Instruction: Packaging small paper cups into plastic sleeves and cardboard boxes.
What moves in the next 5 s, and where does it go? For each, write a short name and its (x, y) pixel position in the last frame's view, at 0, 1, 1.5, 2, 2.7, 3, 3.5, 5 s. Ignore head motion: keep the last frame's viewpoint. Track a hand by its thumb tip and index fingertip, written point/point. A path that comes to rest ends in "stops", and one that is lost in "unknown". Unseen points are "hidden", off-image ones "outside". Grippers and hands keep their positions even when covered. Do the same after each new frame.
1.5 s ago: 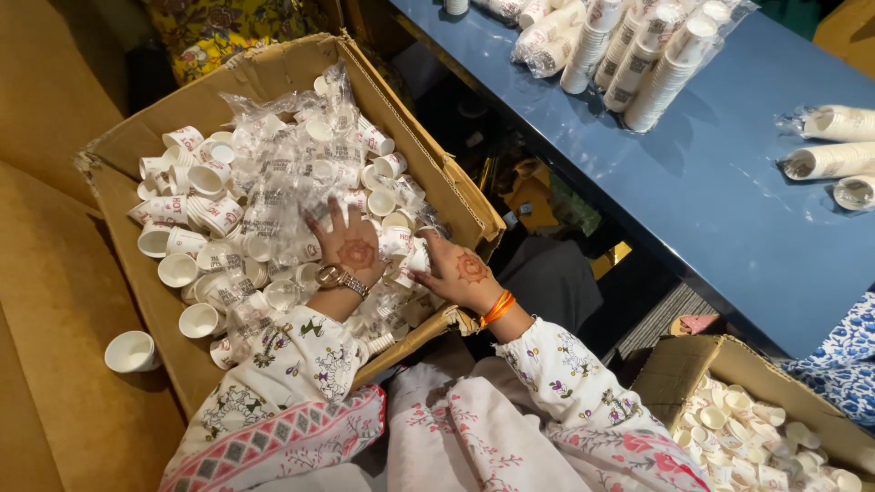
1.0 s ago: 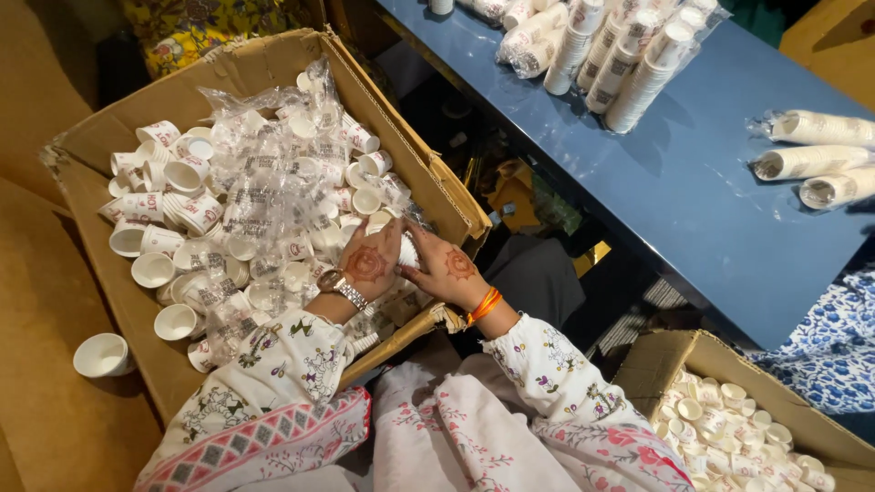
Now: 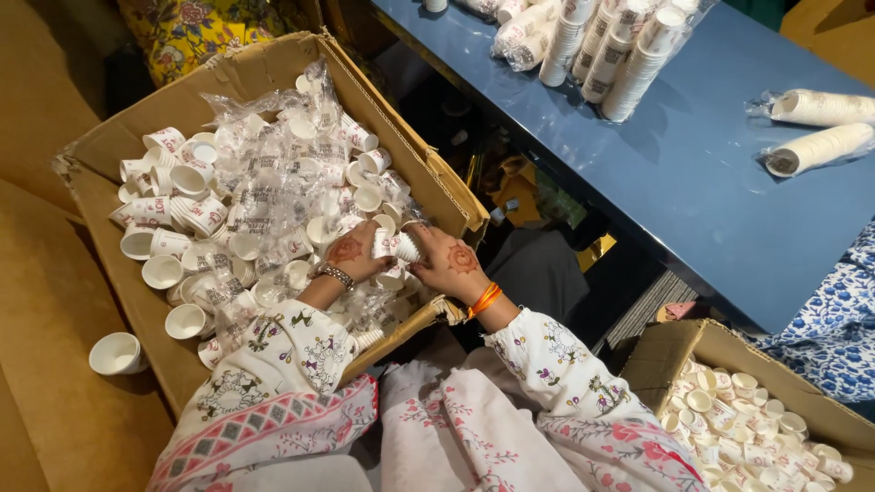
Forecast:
tall stack of white paper cups: (406, 247) (402, 249) (394, 249) (405, 229) (587, 169) (632, 157) (636, 152) (624, 144)
left hand: (391, 256)/(373, 214) (365, 229)/(366, 219) (346, 238)/(343, 217) (399, 220)/(402, 212) (412, 231)/(433, 220) (399, 229)/(400, 209) (380, 157)/(364, 137) (414, 242)/(420, 218)
right hand: (410, 268)/(406, 227) (408, 272)/(397, 229) (410, 275)/(395, 230) (411, 256)/(417, 198) (547, 179)/(580, 153) (610, 180)/(640, 166) (610, 178)/(642, 170) (448, 221)/(450, 204)

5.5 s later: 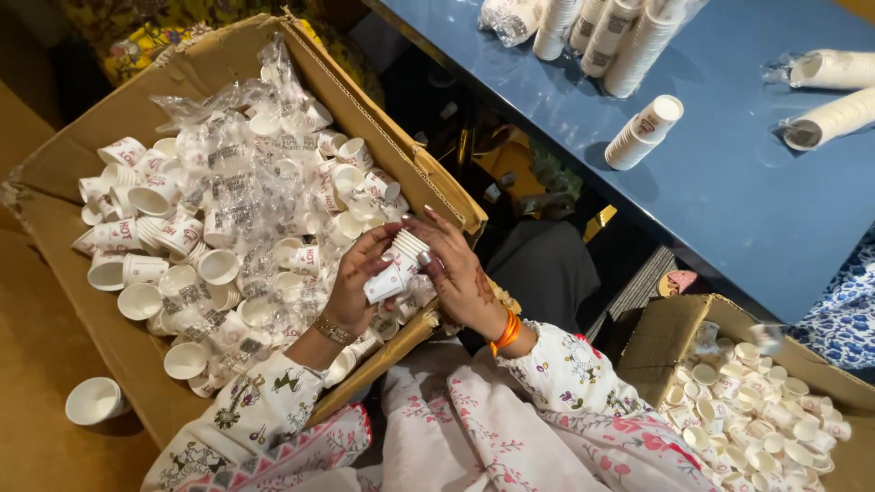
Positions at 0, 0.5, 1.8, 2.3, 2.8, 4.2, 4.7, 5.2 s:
tall stack of white paper cups: (643, 133) (643, 133) (656, 109) stops
short stack of white paper cups: hidden hidden hidden (359, 221) (404, 268) (414, 263) (423, 242) (401, 258)
small bunch of printed paper cups: hidden hidden hidden hidden hidden hidden (365, 236) (348, 257)
left hand: (387, 260)/(401, 229) (350, 244)/(393, 244) (394, 278)/(391, 257) (388, 236)/(374, 203) (373, 216)/(370, 193) (339, 167)/(329, 154) (355, 255)/(359, 215) (339, 268)/(351, 226)
right hand: (423, 257)/(412, 232) (403, 310)/(370, 267) (623, 151)/(682, 130) (402, 234)/(389, 191) (395, 287)/(396, 252) (402, 274)/(400, 248) (416, 247)/(421, 205) (391, 279)/(393, 228)

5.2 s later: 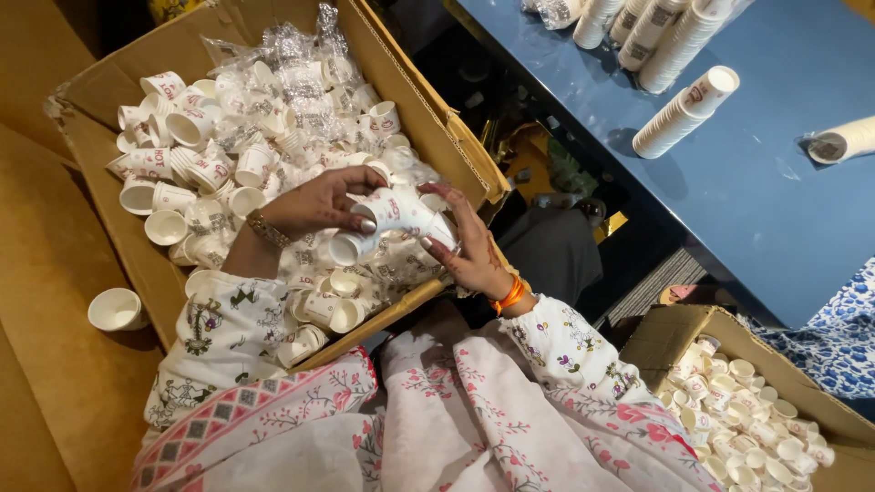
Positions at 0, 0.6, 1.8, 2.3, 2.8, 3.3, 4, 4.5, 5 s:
short stack of white paper cups: (432, 223) (631, 165) outside (593, 81) hidden hidden hidden hidden hidden
clear plastic sleeve: hidden hidden hidden hidden hidden hidden (435, 217) (458, 222) (469, 197)
small bunch of printed paper cups: (379, 216) (395, 189) (396, 212) (395, 225) (407, 239) (427, 232) hidden hidden hidden
left hand: (370, 225)/(385, 187) (393, 196)/(396, 178) (396, 218)/(396, 198) (398, 234)/(396, 210) (406, 253)/(410, 227) (427, 235)/(420, 194) (419, 220)/(420, 207) (442, 230)/(439, 209) (402, 205)/(405, 196)
right hand: (422, 240)/(430, 191) (615, 174)/(657, 149) (847, 35)/outside (610, 110)/(654, 65) (768, 57)/(860, 17) (510, 209)/(501, 146) (450, 242)/(440, 208) (488, 207)/(489, 196) (536, 203)/(543, 198)

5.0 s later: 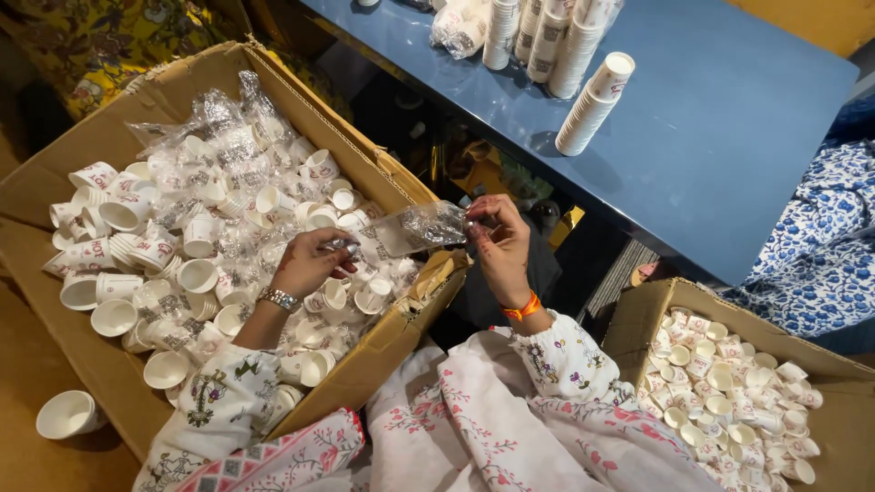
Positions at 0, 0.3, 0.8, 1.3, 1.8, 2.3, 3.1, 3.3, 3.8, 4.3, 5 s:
tall stack of white paper cups: (593, 105) (593, 105) (593, 105) (593, 105) (593, 105) (593, 105) (586, 130) (586, 130) (608, 120) (636, 202) (599, 188)
clear plastic sleeve: (407, 230) (399, 231) (408, 225) (414, 266) (488, 315) (569, 255) (610, 109) (602, 117) (608, 122) (630, 211) (591, 200)
left hand: (349, 249)/(353, 239) (329, 228)/(336, 227) (326, 230)/(336, 215) (346, 254)/(357, 252) (457, 278)/(466, 264) (532, 172)/(542, 180) (569, 111)/(567, 120) (563, 121)/(558, 130) (554, 140)/(548, 143) (608, 112)/(607, 122) (596, 112)/(585, 114)
right hand: (465, 225)/(470, 220) (458, 236)/(461, 229) (486, 216)/(496, 212) (490, 242)/(482, 235) (447, 258)/(432, 231) (572, 171)/(582, 171) (604, 135)/(607, 136) (595, 145)/(599, 143) (587, 150)/(594, 142) (610, 141)/(617, 144) (583, 171)/(616, 125)

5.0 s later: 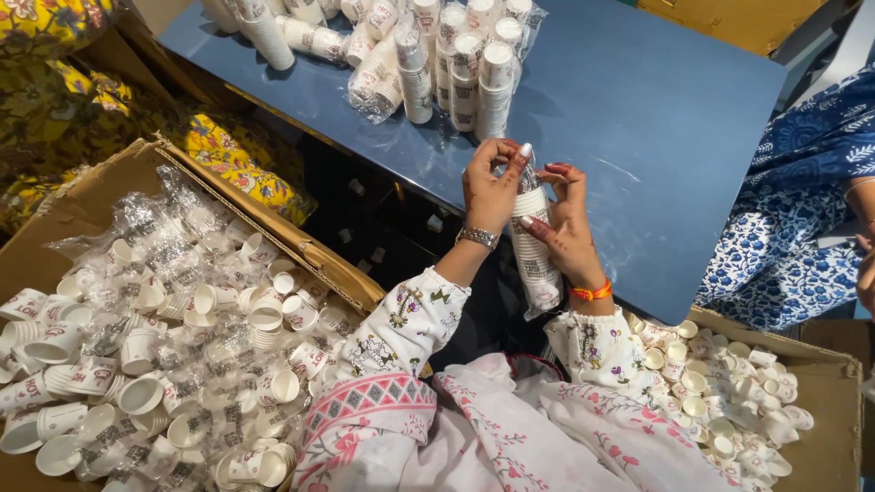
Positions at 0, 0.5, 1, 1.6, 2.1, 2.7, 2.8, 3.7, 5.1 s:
tall stack of white paper cups: (535, 246) (544, 247) (539, 231) (607, 200) (564, 173) (559, 176) (558, 176) (559, 181) (527, 111)
clear plastic sleeve: (535, 246) (544, 247) (538, 231) (605, 201) (562, 170) (556, 174) (556, 175) (557, 179) (527, 111)
left hand: (525, 150)/(515, 154) (556, 173)/(543, 176) (520, 162)/(519, 181) (516, 180)/(510, 172) (532, 201)/(532, 184) (529, 204)/(527, 188) (529, 205)/(527, 188) (539, 210)/(532, 185) (531, 194)/(511, 165)
right hand: (519, 221)/(546, 166) (551, 198)/(566, 169) (548, 201)/(552, 159) (551, 199)/(574, 177) (546, 207)/(571, 184) (541, 210)/(566, 187) (541, 211)/(565, 188) (544, 215)/(566, 187) (511, 156)/(531, 134)

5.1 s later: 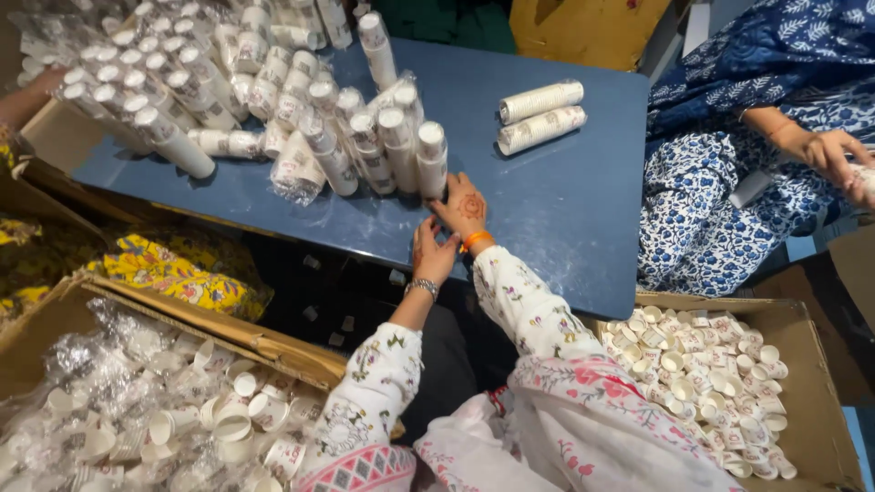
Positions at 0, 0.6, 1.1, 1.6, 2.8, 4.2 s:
left hand: (456, 232)/(432, 211) (304, 446)/(297, 421) (327, 479)/(324, 470) outside/(325, 463) (282, 466)/(289, 442) (285, 450)/(266, 442)
right hand: (429, 202)/(443, 179) (378, 282)/(375, 263) (313, 464)/(299, 446) (337, 477)/(316, 448) (327, 435)/(305, 417) (311, 433)/(291, 407)

